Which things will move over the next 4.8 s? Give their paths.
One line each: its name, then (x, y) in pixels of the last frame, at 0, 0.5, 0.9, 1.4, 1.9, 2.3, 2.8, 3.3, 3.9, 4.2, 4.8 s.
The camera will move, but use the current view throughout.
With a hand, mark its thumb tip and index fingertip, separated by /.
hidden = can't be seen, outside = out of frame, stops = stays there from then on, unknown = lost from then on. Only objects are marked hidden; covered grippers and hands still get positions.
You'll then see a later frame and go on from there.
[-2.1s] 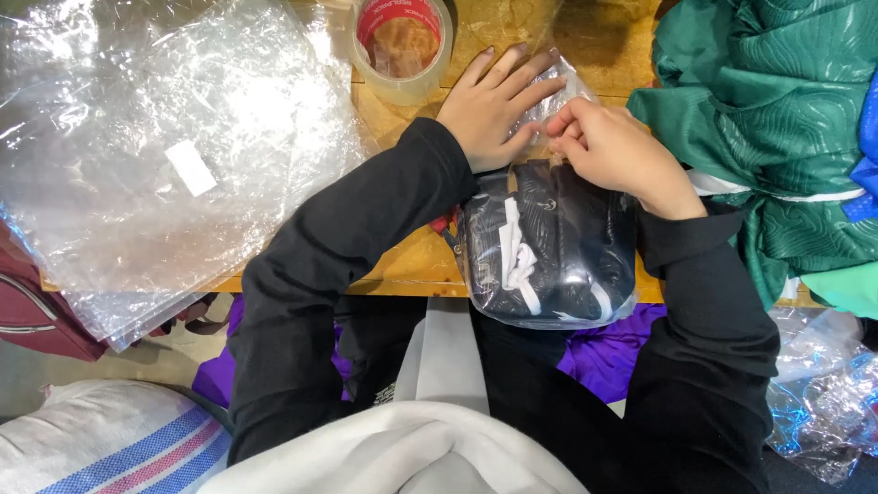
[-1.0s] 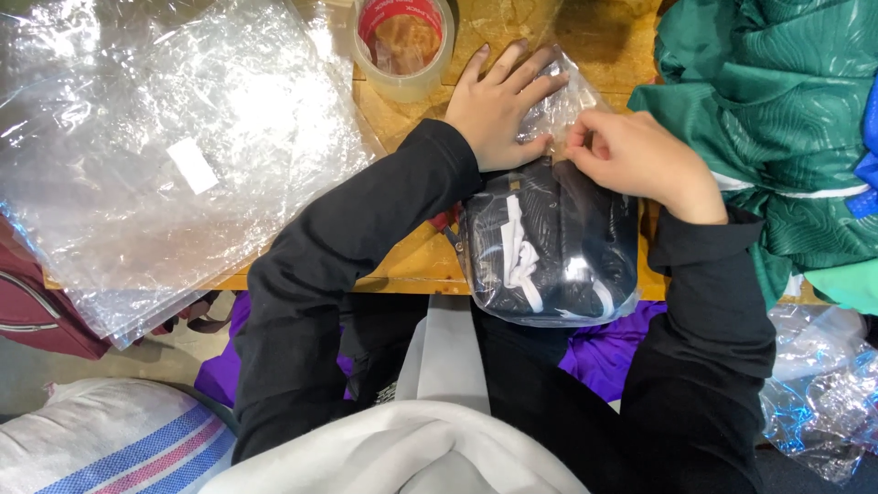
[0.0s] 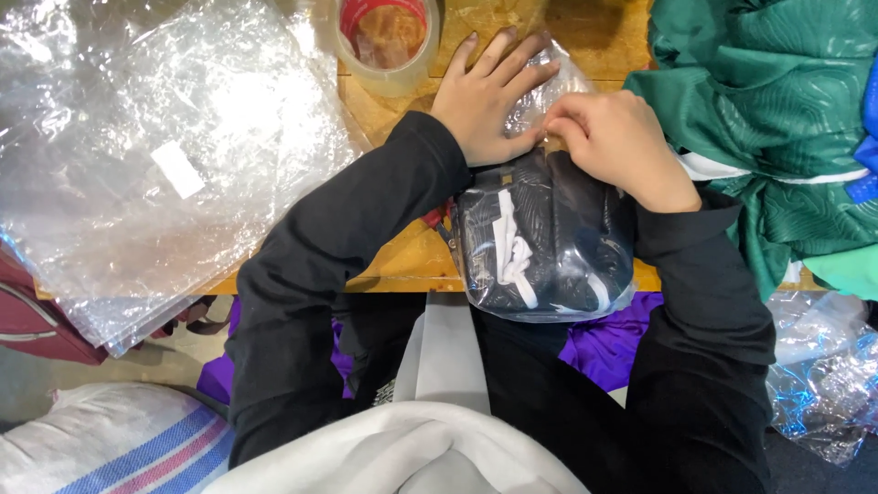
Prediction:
clear plastic bag of folded black garments: (545, 221) (544, 221) (544, 221) (545, 221) (545, 221) (545, 221) (546, 222) (544, 222) (542, 218) (542, 211) (539, 188)
left hand: (546, 130)/(556, 63) (520, 101)/(551, 65) (522, 102)/(552, 65) (521, 102)/(552, 63) (523, 102)/(554, 63) (522, 100)/(553, 62) (521, 102)/(554, 63) (522, 102)/(554, 63) (524, 98)/(524, 20) (534, 98)/(528, 92) (494, 84)/(495, 68)
right hand: (555, 119)/(550, 128) (552, 131)/(548, 150) (558, 127)/(555, 138) (561, 122)/(554, 134) (563, 126)/(555, 135) (564, 127)/(554, 138) (560, 139)/(555, 156) (592, 141)/(543, 121) (575, 103)/(591, 81) (588, 99)/(594, 88) (593, 111)/(581, 89)

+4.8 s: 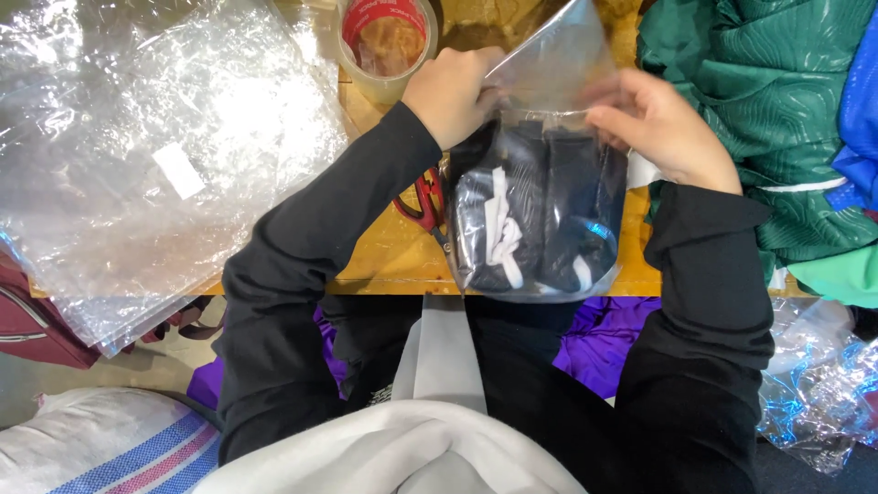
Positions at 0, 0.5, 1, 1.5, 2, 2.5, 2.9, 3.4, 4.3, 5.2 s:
clear plastic bag of folded black garments: (538, 192) (524, 214) (523, 215) (522, 217) (525, 220) (523, 220) (524, 217) (521, 225) stops
left hand: (494, 91)/(495, 76) (519, 85)/(514, 89) (523, 74)/(528, 71) (511, 82)/(523, 73) (508, 88)/(518, 73) (475, 102)/(509, 84) (483, 99)/(517, 73) (504, 103)/(511, 79) (506, 84)/(511, 73) (499, 97)/(496, 94)
right hand: (590, 118)/(578, 97) (577, 87)/(574, 59) (560, 77)/(558, 66) (569, 88)/(560, 87) (570, 99)/(561, 64) (576, 103)/(580, 99) (536, 135)/(563, 72) (553, 81)/(564, 87) (552, 63)/(562, 78) (576, 117)/(560, 114)

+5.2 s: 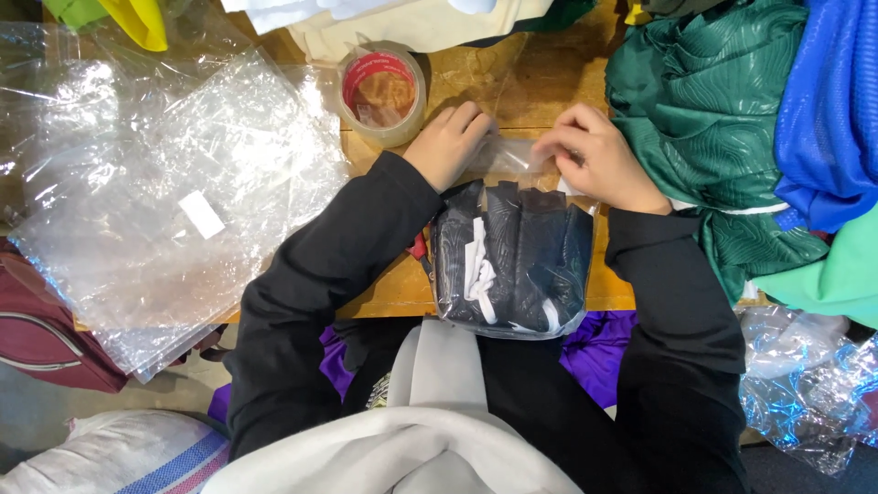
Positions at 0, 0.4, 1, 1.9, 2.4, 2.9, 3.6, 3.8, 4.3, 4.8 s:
left hand: (486, 133)/(483, 131) (490, 141)/(480, 149) (486, 137)/(483, 146) (499, 146)/(490, 134) (490, 155)/(480, 139) (482, 148)/(475, 159) (479, 177)/(474, 175) (492, 162)/(474, 158) (484, 157)/(478, 156) (473, 187)/(471, 186)
right hand: (556, 149)/(541, 147) (570, 156)/(544, 156) (579, 147)/(566, 156) (540, 148)/(548, 134) (549, 158)/(558, 162) (566, 162)/(569, 176) (582, 189)/(560, 174) (548, 167)/(538, 159) (543, 175)/(546, 171) (580, 201)/(555, 200)

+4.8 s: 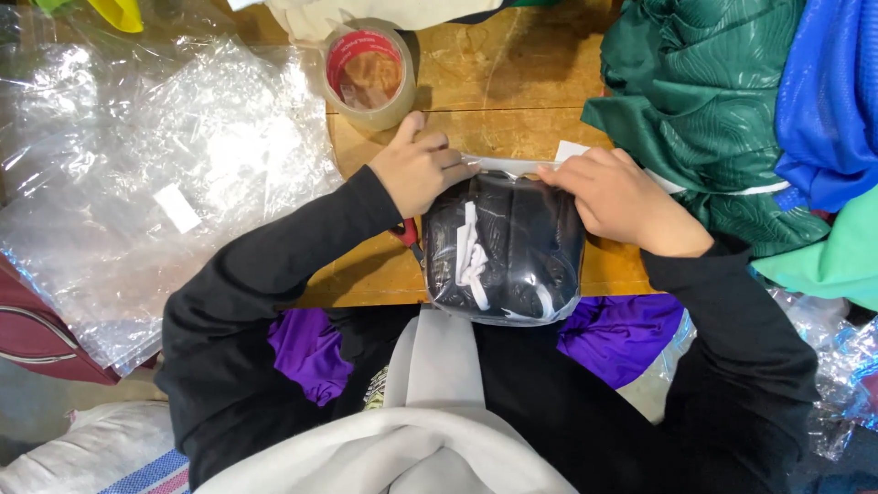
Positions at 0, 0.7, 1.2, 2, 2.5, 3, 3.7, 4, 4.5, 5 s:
left hand: (465, 171)/(463, 170) (477, 168)/(471, 149) (464, 185)/(464, 187) (426, 188)/(439, 184) (448, 182)/(438, 175) (436, 176)/(443, 170) (447, 168)/(445, 171) (436, 179)/(436, 179) (450, 193)/(459, 183) (498, 177)/(492, 153)
right hand: (575, 186)/(550, 184) (537, 174)/(539, 164) (579, 193)/(549, 195) (578, 199)/(550, 190) (551, 188)/(546, 183) (547, 191)/(540, 185) (546, 191)/(542, 193) (566, 190)/(549, 191) (571, 197)/(538, 191) (556, 191)/(536, 192)

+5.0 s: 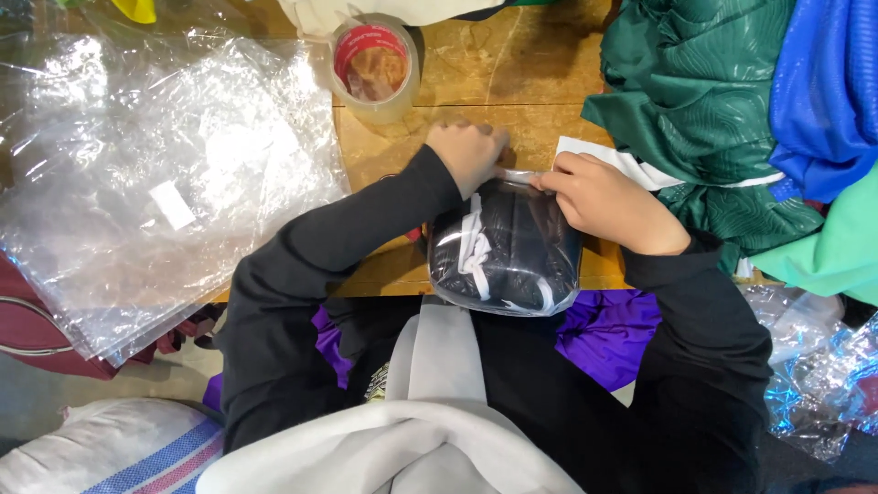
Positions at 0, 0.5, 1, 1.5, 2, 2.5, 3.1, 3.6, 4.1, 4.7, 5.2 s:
left hand: (500, 175)/(495, 151) (494, 160)/(495, 149) (503, 173)/(491, 165) (507, 161)/(497, 164) (504, 165)/(491, 161) (511, 231)/(504, 160) (514, 228)/(493, 175) (515, 229)/(493, 171) (512, 229)/(490, 169) (509, 240)/(494, 159) (507, 240)/(494, 160)
right hand: (558, 186)/(538, 188) (542, 183)/(545, 170) (536, 173)/(545, 170) (536, 168)/(528, 170) (500, 234)/(516, 172) (506, 215)/(530, 169) (393, 90)/(390, 78) (391, 79)/(399, 83) (395, 60)/(396, 62) (527, 149)/(520, 148) (525, 156)/(515, 155)

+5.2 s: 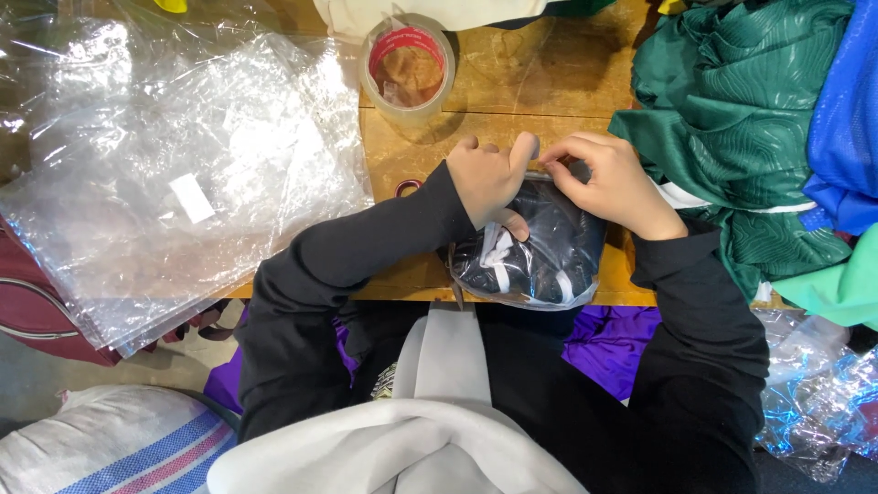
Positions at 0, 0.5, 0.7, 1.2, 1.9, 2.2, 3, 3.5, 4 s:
clear plastic bag of folded black garments: (525, 242) (526, 242) (525, 242) (525, 242) (526, 242) (529, 241) (539, 224) (592, 83) (596, 83)
left hand: (525, 247)/(517, 165) (525, 247)/(517, 165) (524, 247)/(517, 163) (525, 247)/(517, 163) (525, 244)/(514, 162) (527, 242)/(522, 157) (535, 209)/(549, 146) (574, 171)/(571, 105) (567, 184)/(584, 146)
right hand: (551, 163)/(540, 161) (549, 170)/(543, 170) (547, 173)/(540, 175) (549, 175)/(540, 174) (559, 207)/(549, 216) (584, 159)/(575, 151) (589, 185)/(580, 169) (598, 156)/(677, 103) (581, 183)/(592, 153)

